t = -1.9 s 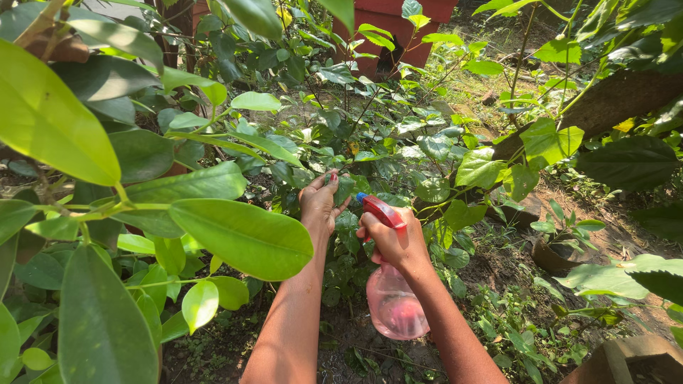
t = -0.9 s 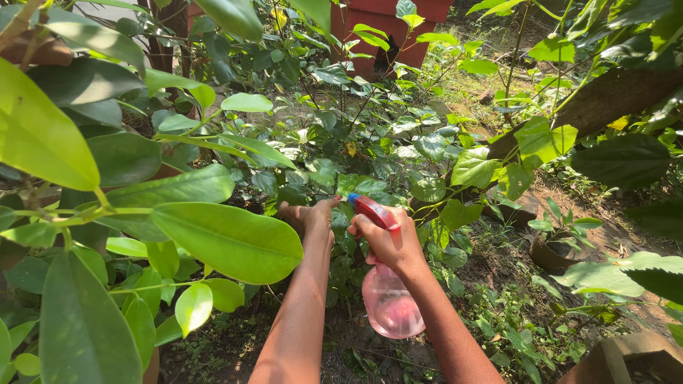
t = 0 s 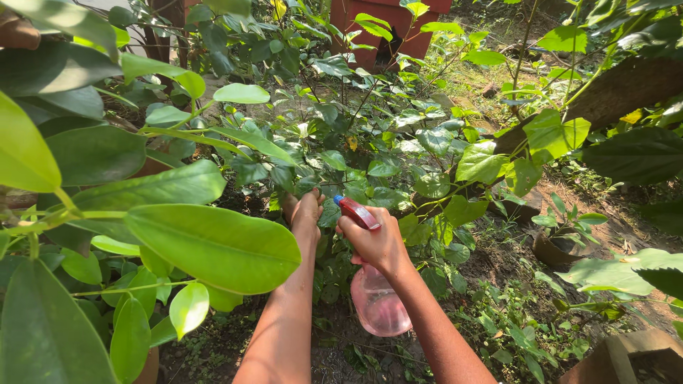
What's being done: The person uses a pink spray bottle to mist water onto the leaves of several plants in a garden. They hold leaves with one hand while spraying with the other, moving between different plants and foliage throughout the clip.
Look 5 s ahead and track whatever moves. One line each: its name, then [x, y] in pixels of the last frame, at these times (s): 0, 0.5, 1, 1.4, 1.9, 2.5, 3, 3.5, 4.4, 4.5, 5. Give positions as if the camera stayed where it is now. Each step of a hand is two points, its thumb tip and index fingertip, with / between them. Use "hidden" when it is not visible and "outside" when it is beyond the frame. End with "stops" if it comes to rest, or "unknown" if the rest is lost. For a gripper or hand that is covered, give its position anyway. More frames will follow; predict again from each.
left hand: [319, 189]/[302, 182] [304, 182]/[308, 184] [304, 177]/[313, 182] [299, 178]/[260, 185] [269, 138]/[226, 144] [312, 147]/[304, 150] [328, 149]/[321, 161] [320, 140]/[319, 146] [326, 139]/[334, 149] [324, 140]/[332, 152] [333, 162]/[319, 137]
right hand: [342, 219]/[341, 231] [338, 216]/[336, 224] [338, 215]/[336, 221] [340, 213]/[337, 220] [341, 209]/[340, 213] [350, 201]/[340, 206] [356, 202]/[347, 204] [354, 203]/[345, 209] [358, 193]/[351, 197] [360, 192]/[352, 197] [357, 200]/[348, 210]

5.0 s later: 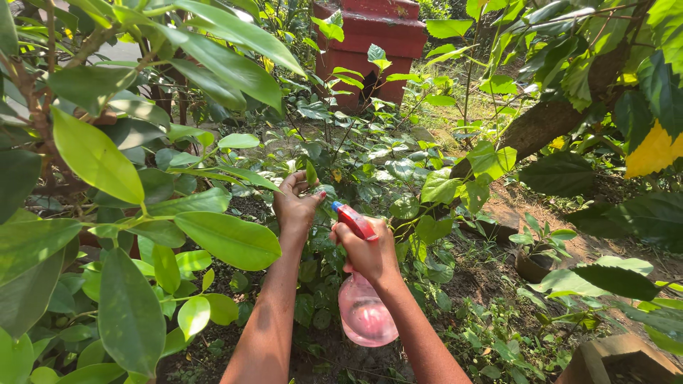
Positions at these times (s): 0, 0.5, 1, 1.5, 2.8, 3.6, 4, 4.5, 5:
pink spray bottle: [364, 284] [364, 283] [362, 284] [360, 286] [366, 283] [375, 282] stops
left hand: [323, 195]/[311, 174] [321, 196]/[306, 176] [300, 201]/[283, 195] [303, 194]/[301, 187] [323, 195]/[320, 187] [304, 206]/[239, 190] [320, 204]/[307, 182] [320, 227]/[317, 209] [333, 213]/[335, 231]
right hand: [340, 225]/[333, 234] [342, 222]/[338, 228] [338, 225]/[337, 232] [334, 230]/[331, 237] [345, 223]/[342, 232] [357, 222]/[352, 227] [360, 222]/[354, 228] [359, 231]/[356, 235] [358, 229]/[354, 237]

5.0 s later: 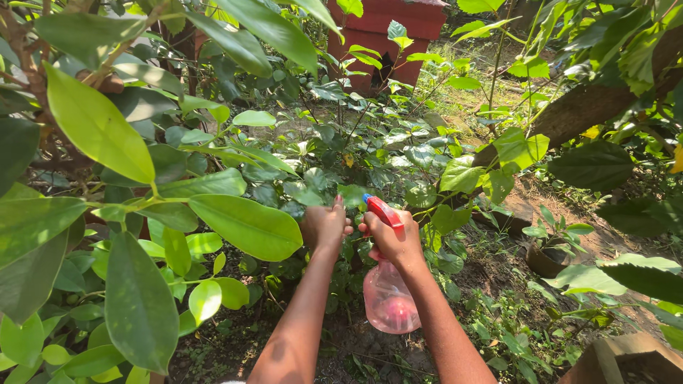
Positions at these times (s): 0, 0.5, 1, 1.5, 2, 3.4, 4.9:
pink spray bottle: [390, 272] [395, 276] [401, 278] [399, 278] [399, 277] [426, 261] [436, 266]
left hand: [343, 196]/[344, 214] [342, 199]/[343, 200] [348, 191]/[338, 190] [351, 196]/[343, 191] [341, 196]/[332, 189] [405, 166]/[395, 165] [408, 175]/[402, 172]
right hand: [370, 214]/[365, 221] [370, 219]/[368, 232] [375, 216]/[370, 229] [375, 216]/[370, 223] [372, 218]/[368, 224] [426, 198]/[418, 200] [427, 201]/[424, 210]

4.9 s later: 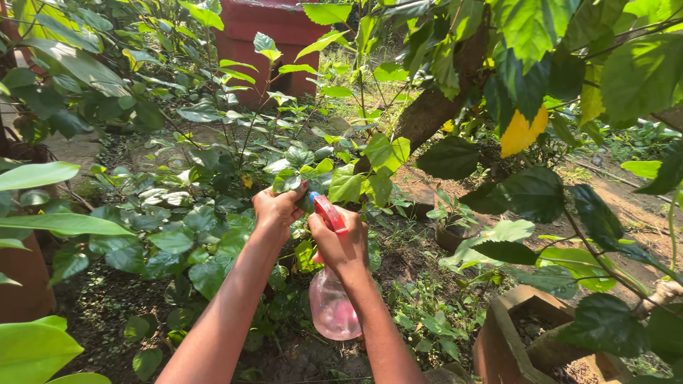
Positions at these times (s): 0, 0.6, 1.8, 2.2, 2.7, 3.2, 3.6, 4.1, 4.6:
pink spray bottle: [335, 277] [365, 276] [382, 280] [380, 278] [379, 272] [395, 270] [393, 270] [388, 274] [381, 278]
left hand: [304, 186]/[297, 184] [336, 187]/[322, 157] [342, 172]/[342, 172] [339, 179]/[334, 167] [343, 176]/[321, 159] [377, 154]/[371, 154] [371, 152]/[374, 162] [367, 165]/[367, 166] [358, 155]/[362, 173]
right hand: [314, 214]/[315, 223] [345, 212]/[346, 222] [361, 212]/[357, 216] [362, 210]/[357, 219] [373, 204]/[366, 209] [399, 202]/[392, 207] [395, 204]/[386, 203] [382, 207]/[374, 213] [369, 209]/[363, 215]

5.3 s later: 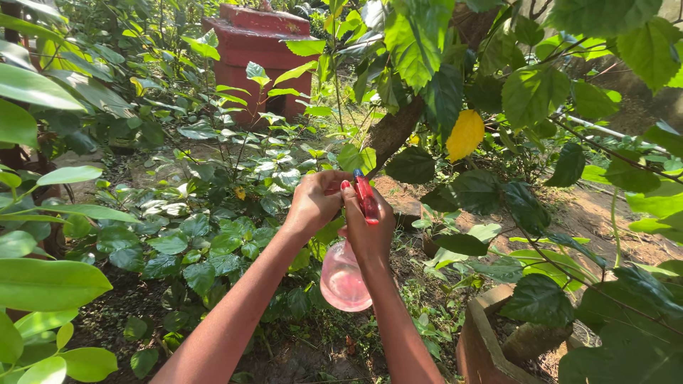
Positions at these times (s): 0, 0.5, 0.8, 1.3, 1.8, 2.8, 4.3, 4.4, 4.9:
pink spray bottle: [351, 253] [352, 246] [347, 248] [320, 237] [275, 198] [249, 134] outside outside outside
left hand: [347, 192]/[352, 175] [344, 216]/[341, 182] [315, 218]/[297, 174] [283, 203]/[253, 161] [249, 163]/[219, 125] [223, 115]/[178, 73] outside outside outside
right hand: [347, 188]/[347, 189] [338, 187]/[344, 198] [328, 202]/[339, 197] [297, 190]/[303, 187] [254, 153]/[260, 157] [219, 93]/[226, 96] outside outside outside

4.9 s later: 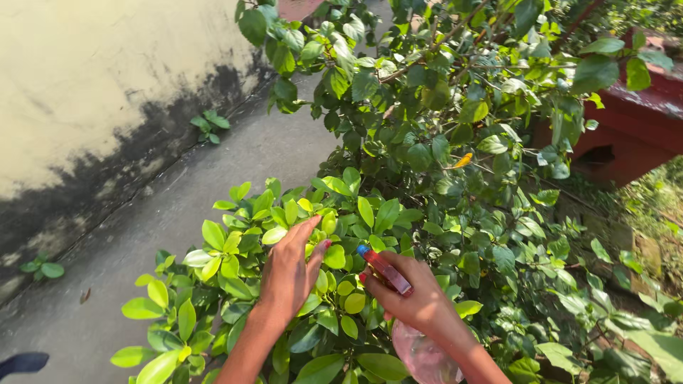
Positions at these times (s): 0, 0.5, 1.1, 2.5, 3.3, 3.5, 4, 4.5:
pink spray bottle: [414, 324] [421, 311] [412, 313] [441, 295] [446, 292] [446, 290] [446, 285] [457, 292]
left hand: [326, 244]/[315, 217] [344, 237]/[332, 222] [317, 249]/[311, 238] [329, 219]/[328, 223] [343, 235]/[338, 239] [351, 235]/[344, 234] [345, 227]/[342, 237] [323, 240]/[324, 240]
right hand: [367, 281]/[373, 260] [369, 273]/[369, 265] [347, 274]/[346, 254] [383, 258]/[373, 245] [385, 264]/[374, 248] [387, 262]/[377, 246] [390, 256]/[383, 246] [404, 260]/[396, 243]

